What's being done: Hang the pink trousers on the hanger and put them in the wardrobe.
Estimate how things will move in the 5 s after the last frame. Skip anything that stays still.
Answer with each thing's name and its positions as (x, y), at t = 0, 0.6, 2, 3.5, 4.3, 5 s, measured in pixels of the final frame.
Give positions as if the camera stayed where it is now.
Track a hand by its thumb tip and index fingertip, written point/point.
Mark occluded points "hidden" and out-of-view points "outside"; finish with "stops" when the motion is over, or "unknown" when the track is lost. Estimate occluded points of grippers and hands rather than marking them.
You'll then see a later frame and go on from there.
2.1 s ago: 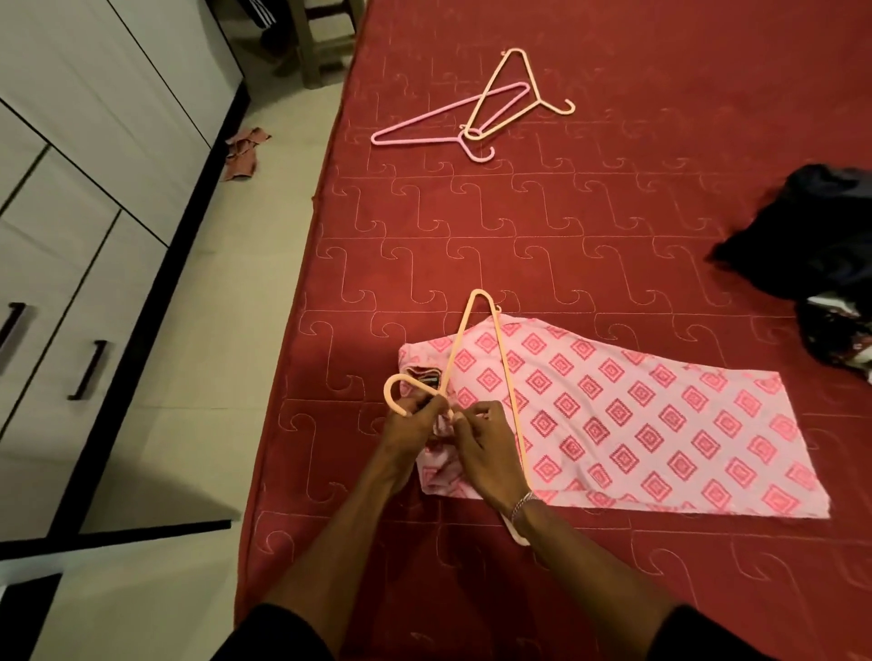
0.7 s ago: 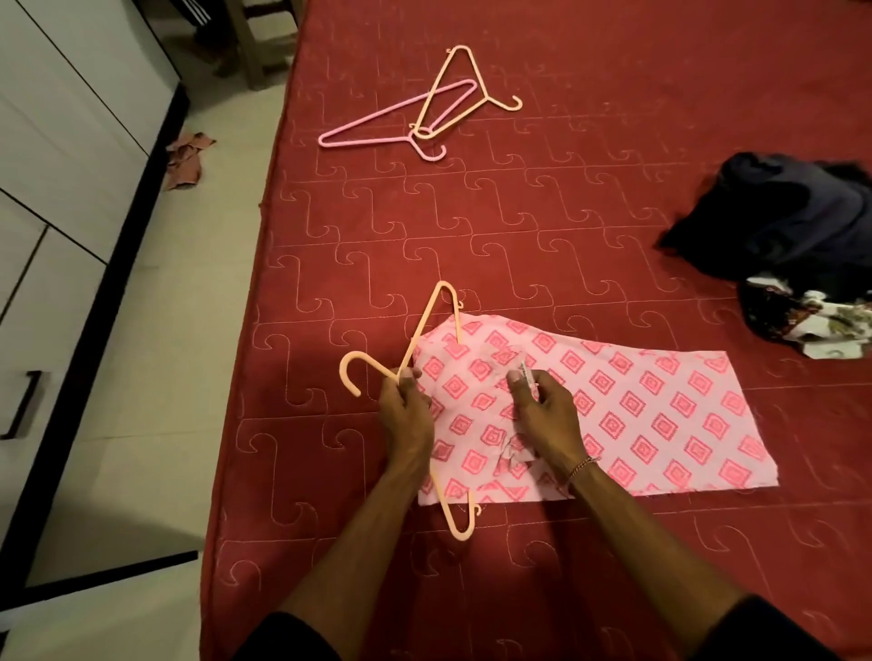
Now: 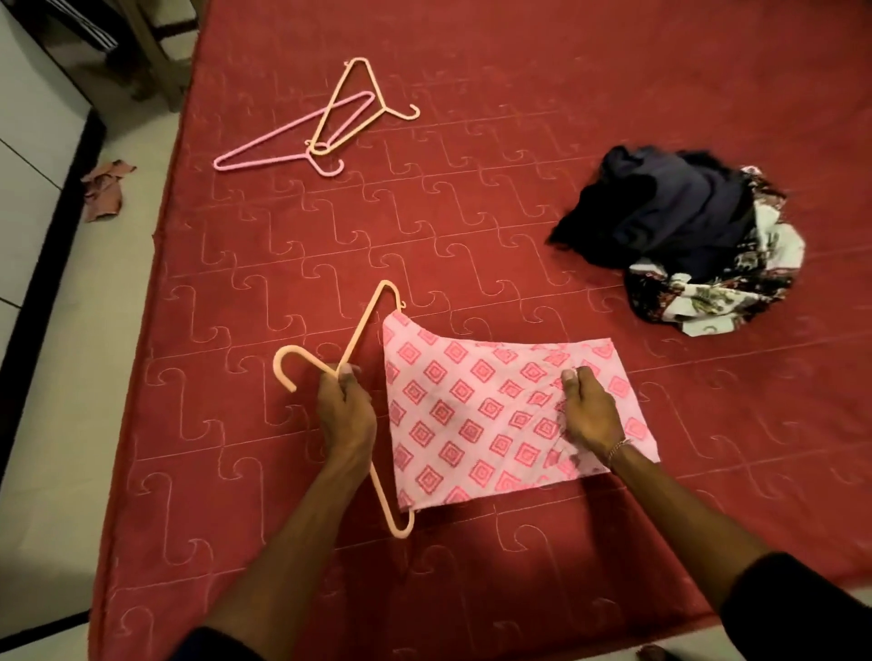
pink patterned trousers: (501, 416) (509, 411) (532, 427) hidden hidden hidden
peach plastic hanger: (342, 371) (386, 362) (363, 313) hidden hidden hidden
left hand: (341, 364)/(358, 370) (385, 358)/(398, 365) (355, 318)/(358, 328) unknown
right hand: (567, 371)/(568, 390) (611, 377)/(628, 392) (518, 273)/(525, 246) unknown

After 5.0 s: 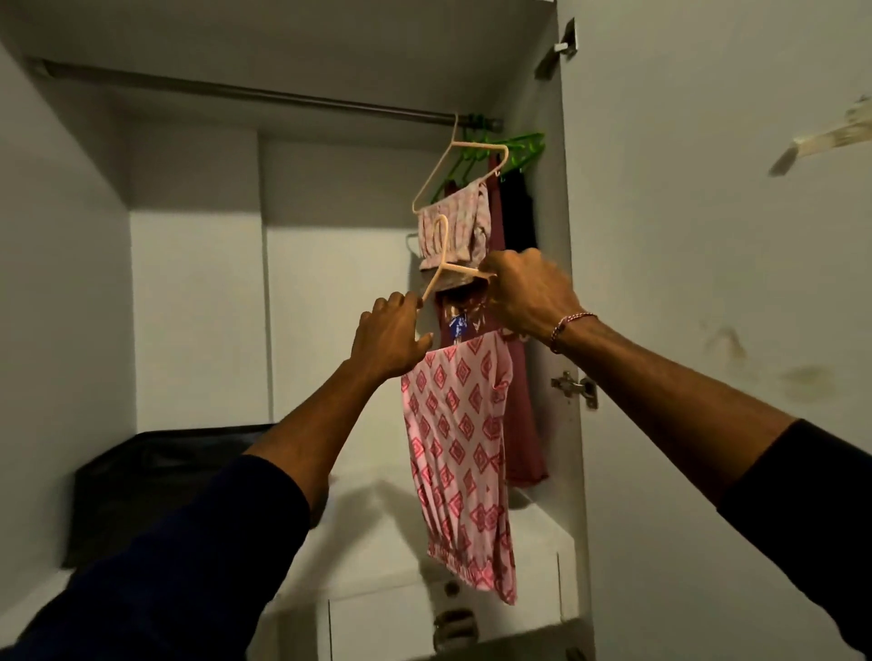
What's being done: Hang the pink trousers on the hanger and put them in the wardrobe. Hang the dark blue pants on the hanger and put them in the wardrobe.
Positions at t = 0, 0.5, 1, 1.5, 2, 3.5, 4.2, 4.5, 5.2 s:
pink patterned trousers: (461, 450) (397, 320) (429, 260) (424, 256) (429, 260) (443, 262) hidden hidden hidden
peach plastic hanger: (446, 267) (415, 185) (433, 148) (425, 147) (426, 152) hidden hidden hidden hidden
left hand: (433, 332)/(418, 301) (405, 258)/(398, 232) (412, 210)/(409, 187) (408, 196)/(406, 175) (407, 207)/(404, 187) (669, 474)/(670, 435) unknown
right hand: (481, 287)/(483, 269) (451, 192)/(447, 181) (462, 149)/(460, 142) (451, 145)/(448, 132) (445, 140)/(449, 133) (723, 520)/(718, 477) unknown

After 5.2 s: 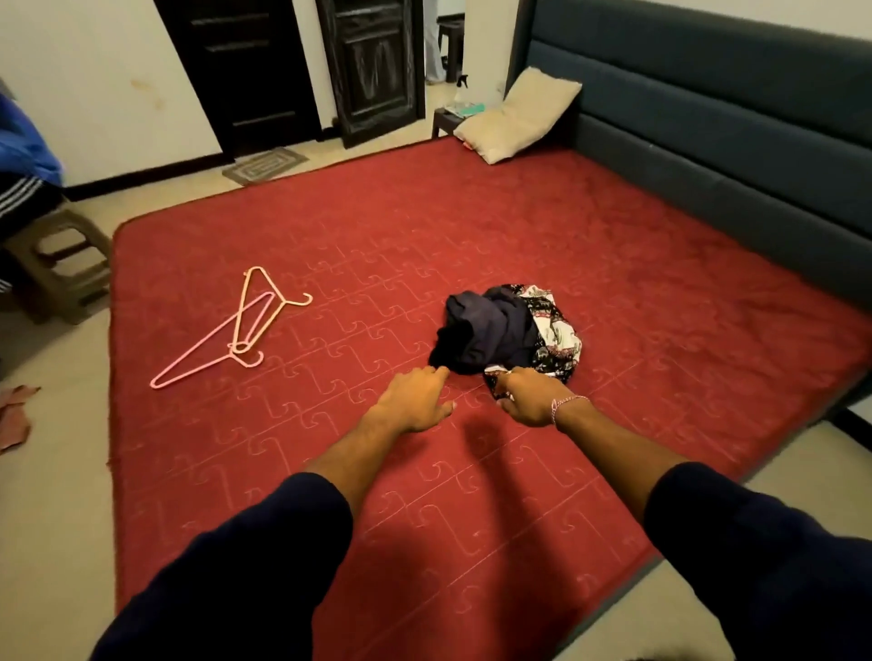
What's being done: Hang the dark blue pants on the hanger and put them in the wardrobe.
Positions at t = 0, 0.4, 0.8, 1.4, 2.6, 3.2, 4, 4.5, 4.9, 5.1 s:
dark blue pants: (496, 327) (496, 327) (489, 312) (492, 307) (440, 298) (423, 308) (345, 173) (289, 193) (281, 202) (298, 196)
left hand: (453, 404)/(441, 377) (494, 353)/(476, 339) (494, 324)/(496, 325) (467, 297)/(475, 317) (382, 254)/(400, 240) (343, 166)/(348, 171) outside outside outside outside
right hand: (501, 400)/(502, 391) (517, 365)/(516, 365) (505, 350)/(509, 328) (485, 304)/(487, 309) (472, 216)/(458, 205) (364, 217)/(379, 154) outside outside outside outside

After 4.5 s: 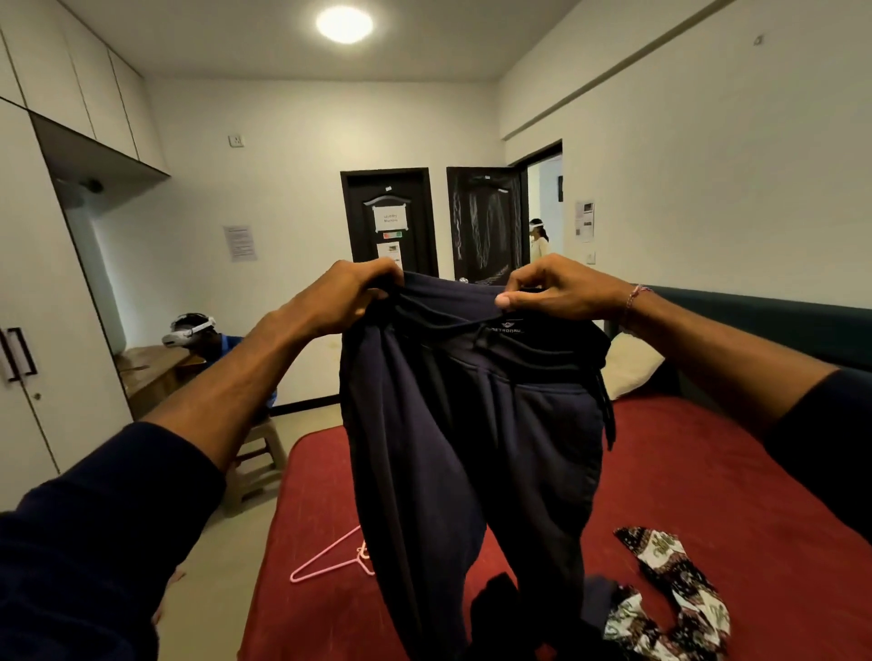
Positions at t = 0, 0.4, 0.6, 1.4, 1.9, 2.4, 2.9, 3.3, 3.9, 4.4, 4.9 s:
dark blue pants: (470, 429) (460, 433) (470, 430) (512, 439) (466, 440) (467, 431) (470, 364) (460, 331) (431, 345) (432, 363) (447, 375)
left hand: (380, 296)/(401, 284) (357, 293)/(367, 297) (346, 297)/(352, 298) (444, 287)/(449, 288) (413, 278)/(415, 282) (397, 314)/(374, 331) (394, 236)/(368, 251) (364, 151)/(314, 143) (334, 169)/(265, 169) (354, 197)/(285, 197) (353, 205)/(291, 220)
right hand: (499, 299)/(510, 313) (516, 286)/(510, 304) (538, 316)/(536, 295) (517, 334)/(517, 293) (498, 389)/(524, 396) (535, 289)/(550, 292) (545, 203)/(556, 193) (537, 137)/(565, 126) (504, 172)/(461, 155) (504, 222)/(426, 214) (510, 238)/(428, 214)

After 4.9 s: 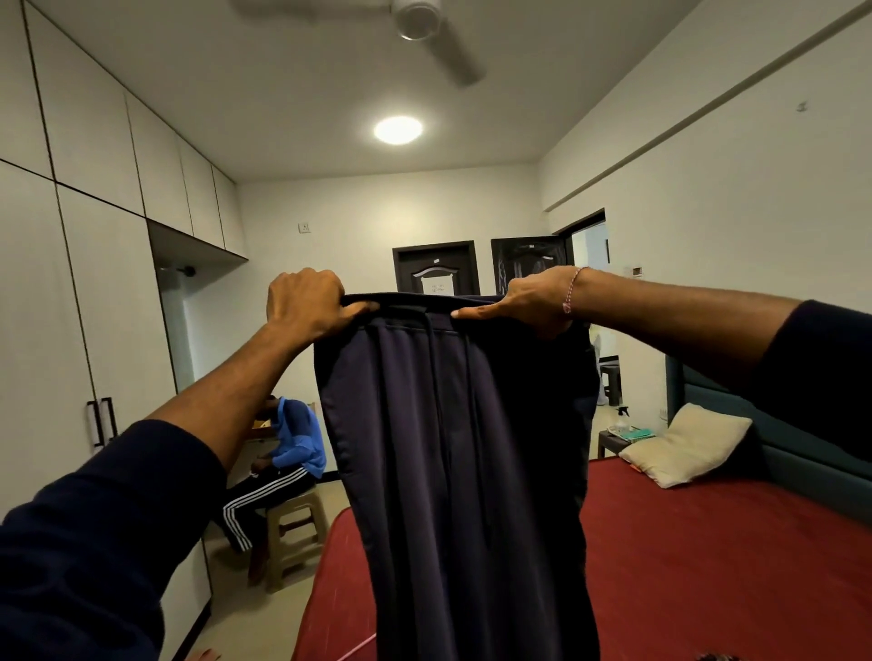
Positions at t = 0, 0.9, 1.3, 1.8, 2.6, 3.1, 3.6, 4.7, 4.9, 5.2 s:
dark blue pants: (470, 470) (496, 514) (500, 539) (502, 548) (523, 543) (517, 504) (499, 497) (438, 460) (420, 472) (451, 489)
left hand: (380, 302)/(325, 319) (474, 359)/(449, 323) (506, 403)/(482, 353) (479, 405)/(471, 388) (435, 380)/(426, 377) (458, 357)/(430, 299) (473, 360)/(454, 334) (379, 305)/(333, 285) (356, 270)/(320, 297) (357, 260)/(333, 283)
right hand: (534, 328)/(450, 308) (481, 369)/(488, 378) (492, 377)/(489, 381) (509, 381)/(518, 393) (516, 385)/(523, 377) (493, 344)/(495, 298) (496, 318)/(496, 280) (531, 430)/(529, 397) (531, 437)/(528, 411) (565, 423)/(553, 419)

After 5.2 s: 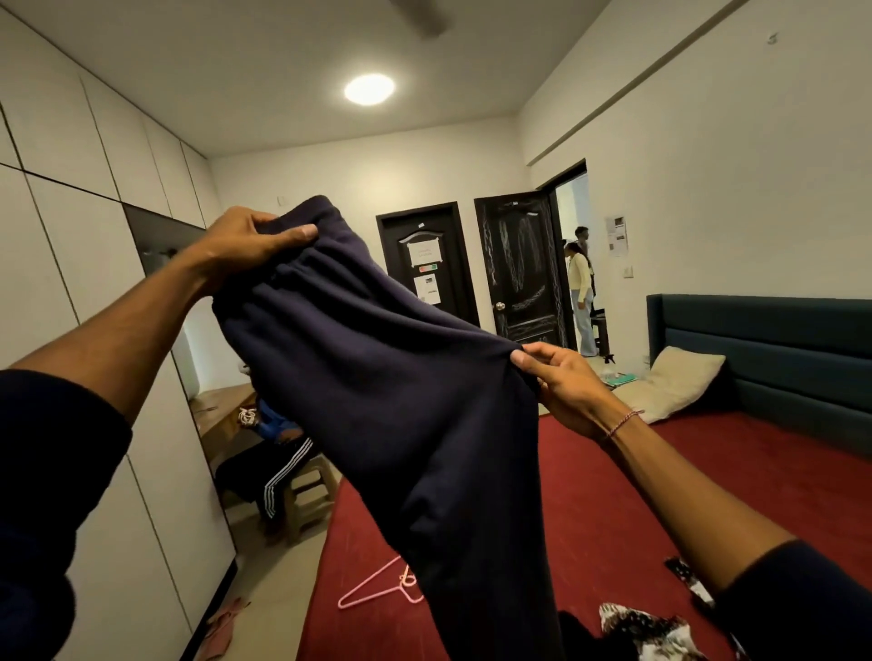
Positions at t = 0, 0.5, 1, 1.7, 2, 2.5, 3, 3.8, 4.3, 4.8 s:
dark blue pants: (409, 409) (538, 364) outside outside outside outside outside outside outside outside
black garment: (579, 638) (579, 638) (579, 638) (579, 638) (579, 638) (579, 638) (559, 659) (569, 630) stops
left hand: (319, 229)/(303, 252) (356, 244)/(345, 279) outside outside outside outside outside outside outside outside
right hand: (515, 358)/(506, 356) (581, 271)/(578, 281) outside outside outside outside outside outside outside outside

